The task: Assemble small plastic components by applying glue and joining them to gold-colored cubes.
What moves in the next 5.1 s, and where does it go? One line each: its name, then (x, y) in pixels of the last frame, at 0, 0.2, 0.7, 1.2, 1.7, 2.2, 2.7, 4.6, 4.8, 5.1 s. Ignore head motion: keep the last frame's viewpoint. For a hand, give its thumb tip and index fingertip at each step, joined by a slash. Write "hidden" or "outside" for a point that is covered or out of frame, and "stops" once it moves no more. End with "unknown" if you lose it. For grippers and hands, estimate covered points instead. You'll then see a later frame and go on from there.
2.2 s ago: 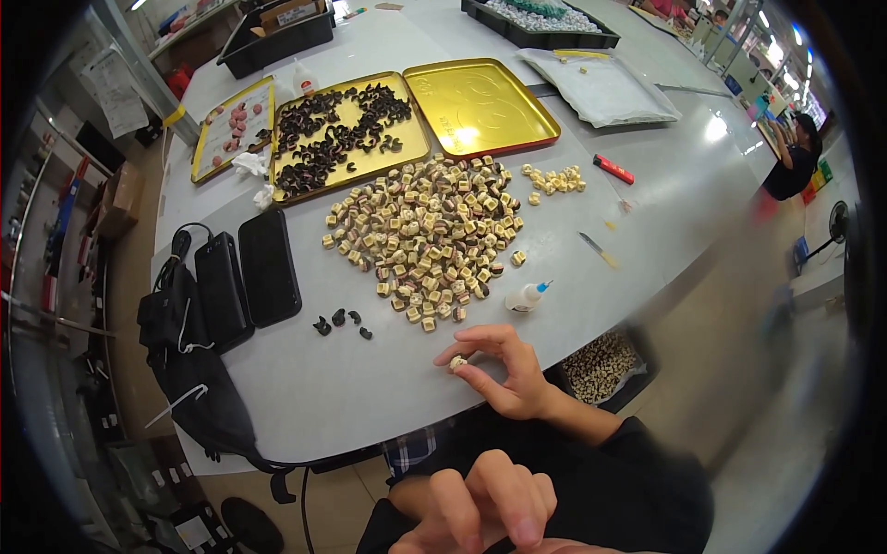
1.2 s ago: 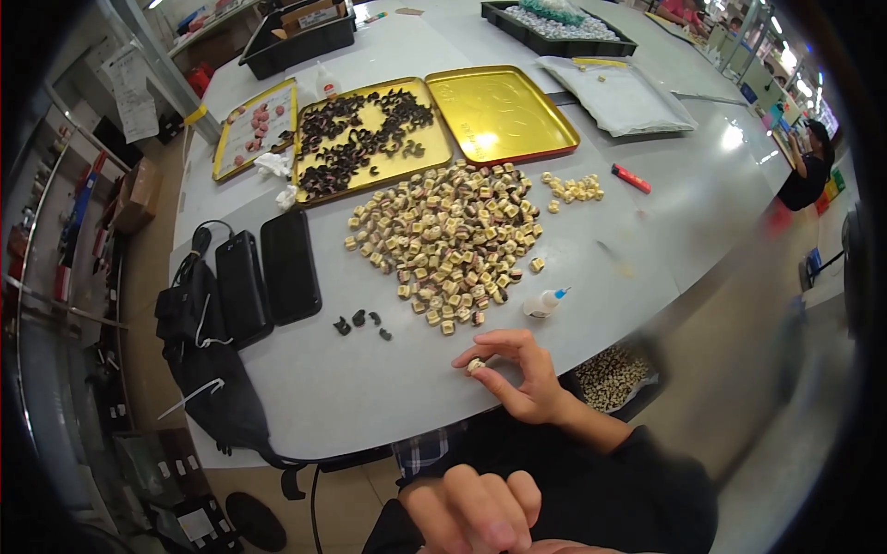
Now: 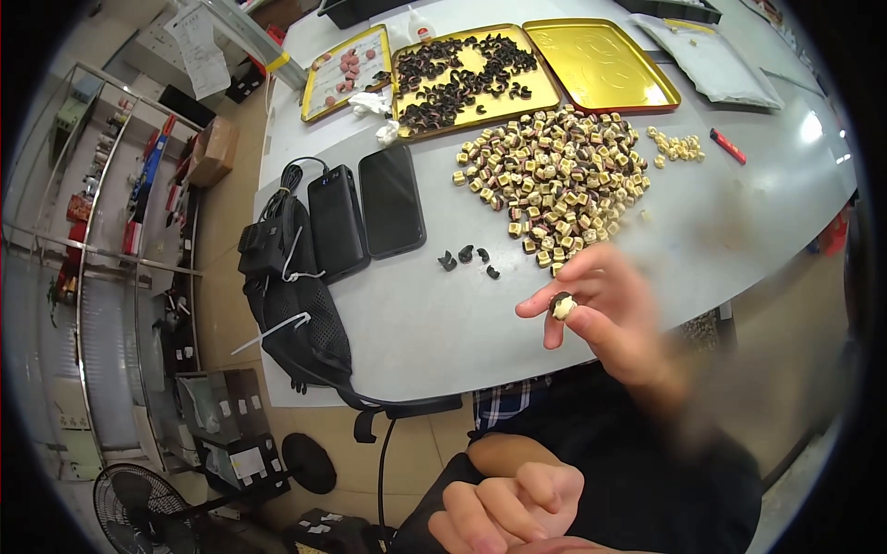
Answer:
small gold cube with black piece: (561, 305) (562, 310) (571, 322) (580, 277) (576, 254) (566, 252) hidden (563, 262) stops
left hand: (495, 542)/(485, 552) (479, 537)/(481, 550) (486, 539)/(488, 548) (480, 419)/(438, 380) (473, 540)/(497, 539) (461, 532)/(518, 525) (440, 521)/(497, 518) (462, 517)/(502, 501) (462, 522)/(501, 503) (460, 524)/(499, 505)
right hand: (565, 318)/(558, 274) (567, 326)/(562, 275) (574, 341)/(573, 279) (580, 282)/(578, 242) (574, 266)/(579, 230) (566, 261)/(571, 231) unknown

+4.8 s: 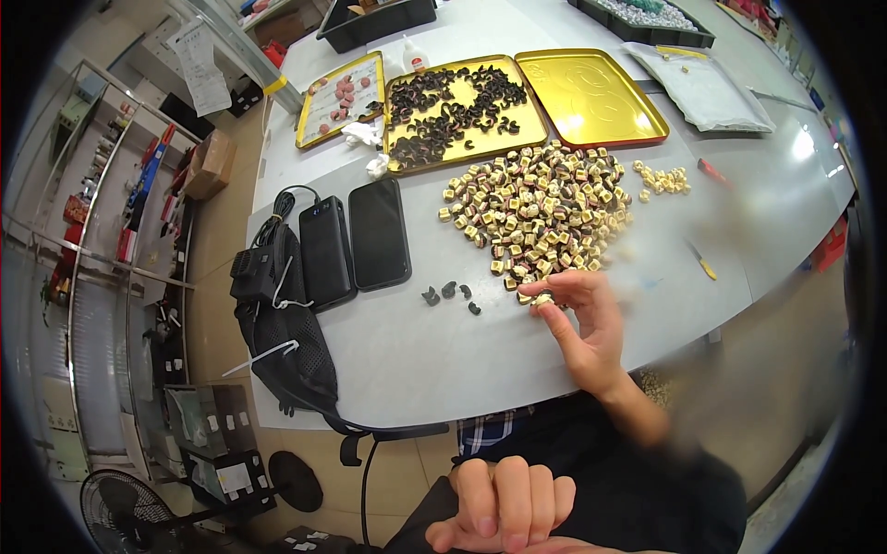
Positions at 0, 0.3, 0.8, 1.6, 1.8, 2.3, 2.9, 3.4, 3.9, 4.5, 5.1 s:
left hand: (436, 544)/(474, 528) (434, 545)/(471, 529) (435, 546)/(477, 529) (405, 546)/(446, 531) (399, 541)/(435, 536) (407, 551)/(451, 540) (408, 542)/(463, 530) (411, 539)/(474, 527) (409, 536)/(472, 525) (411, 540)/(485, 533) (470, 512)/(554, 523)
right hand: (541, 309)/(548, 281) (540, 309)/(550, 279) (546, 315)/(555, 281) (536, 237)/(532, 197) (541, 248)/(538, 207) (495, 323)/(482, 302) (494, 334)/(476, 315) (495, 335)/(477, 315) unknown

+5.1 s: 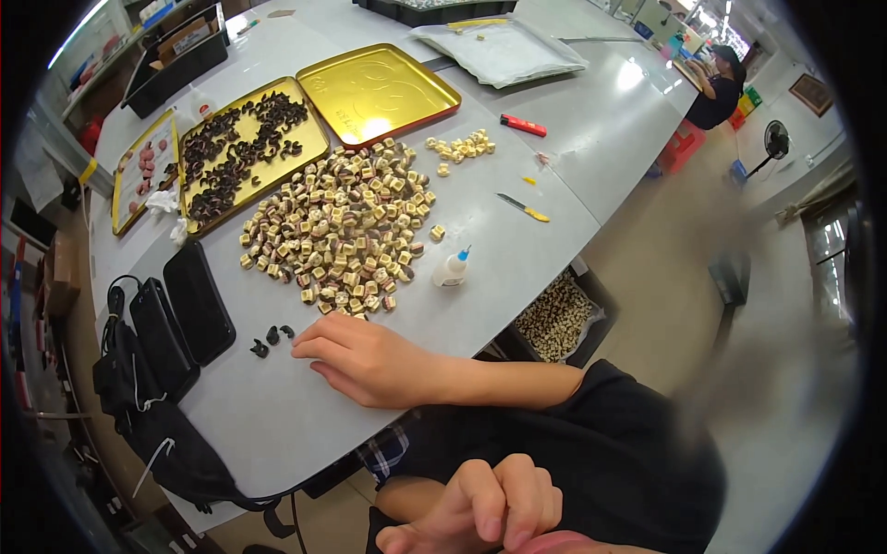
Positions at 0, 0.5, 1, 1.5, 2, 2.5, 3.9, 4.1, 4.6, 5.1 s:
left hand: (374, 550)/(468, 530) (374, 551)/(474, 529) outside/(463, 531) (315, 462)/(354, 410) (376, 486)/(359, 419) (426, 534)/(390, 479) outside/(456, 531) outside/(447, 531) outside/(427, 535) outside

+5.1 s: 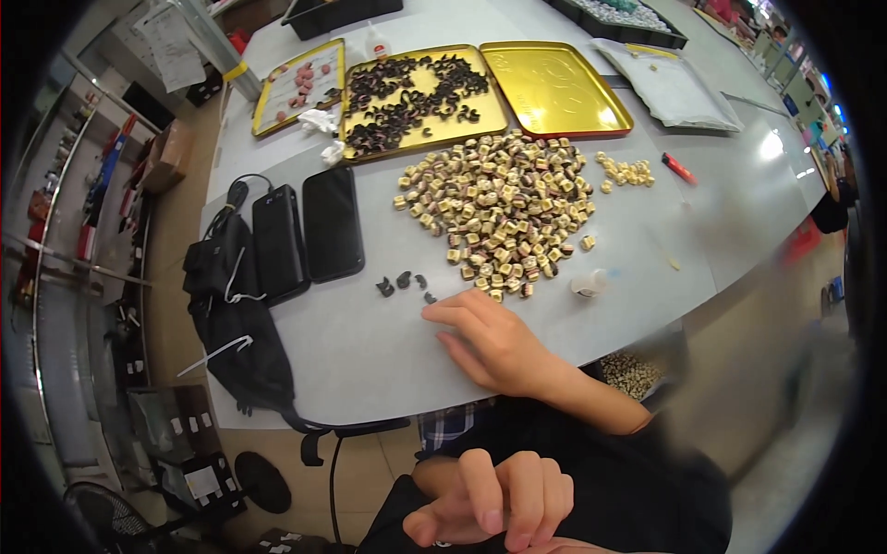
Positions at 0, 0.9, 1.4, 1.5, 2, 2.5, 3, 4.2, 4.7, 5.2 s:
left hand: (403, 542)/(472, 527) outside/(453, 537) (395, 551)/(448, 533) outside/(455, 535) (425, 540)/(437, 505) (476, 430)/(420, 351) (491, 447)/(411, 382) (486, 433)/(408, 365) stops

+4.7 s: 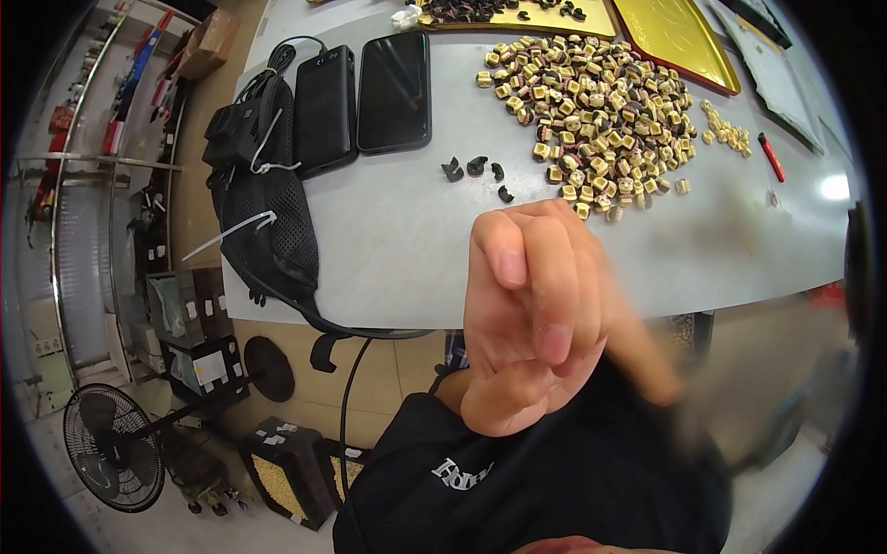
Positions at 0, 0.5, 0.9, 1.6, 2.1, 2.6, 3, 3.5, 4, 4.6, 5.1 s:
left hand: (566, 385)/(516, 282) (567, 388)/(511, 277) (569, 386)/(498, 297) (559, 461)/(596, 410) (486, 520)/(651, 505) (472, 523)/(609, 534) (478, 526)/(636, 515) (497, 551)/(561, 547) (494, 542)/(594, 545) outside outside/(380, 547)
right hand: (511, 262)/(508, 214) (510, 263)/(507, 215) (513, 260)/(506, 223) (505, 262)/(492, 229) (495, 254)/(487, 224) (490, 259)/(482, 229) (494, 259)/(483, 230) (493, 260)/(485, 231) (495, 261)/(485, 233) (523, 239)/(509, 214) (520, 218)/(503, 201)

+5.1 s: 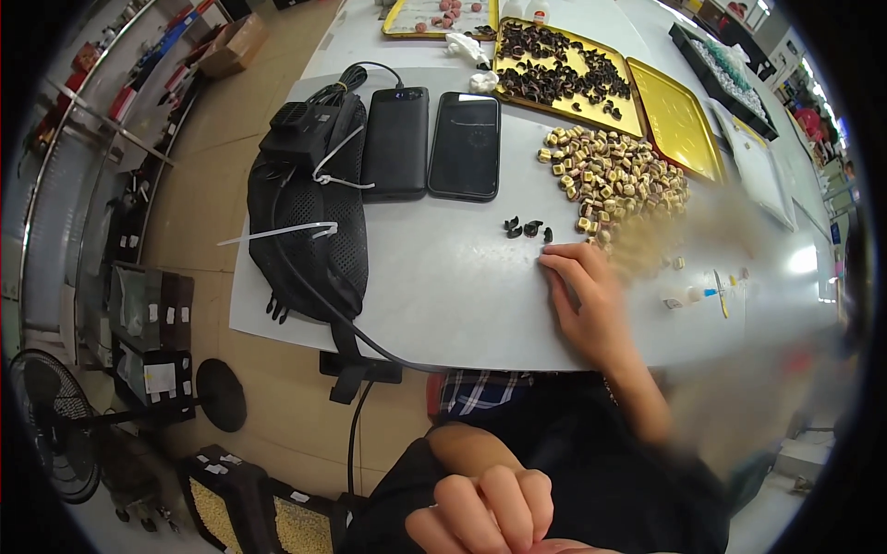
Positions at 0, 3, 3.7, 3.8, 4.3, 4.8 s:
left hand: outside (533, 532)/(505, 529) (531, 546)/(504, 535) (534, 544)/(509, 535) (533, 515)/(514, 526) (493, 526)/(479, 525)
right hand: (555, 277)/(547, 261) (551, 296)/(544, 283) stops

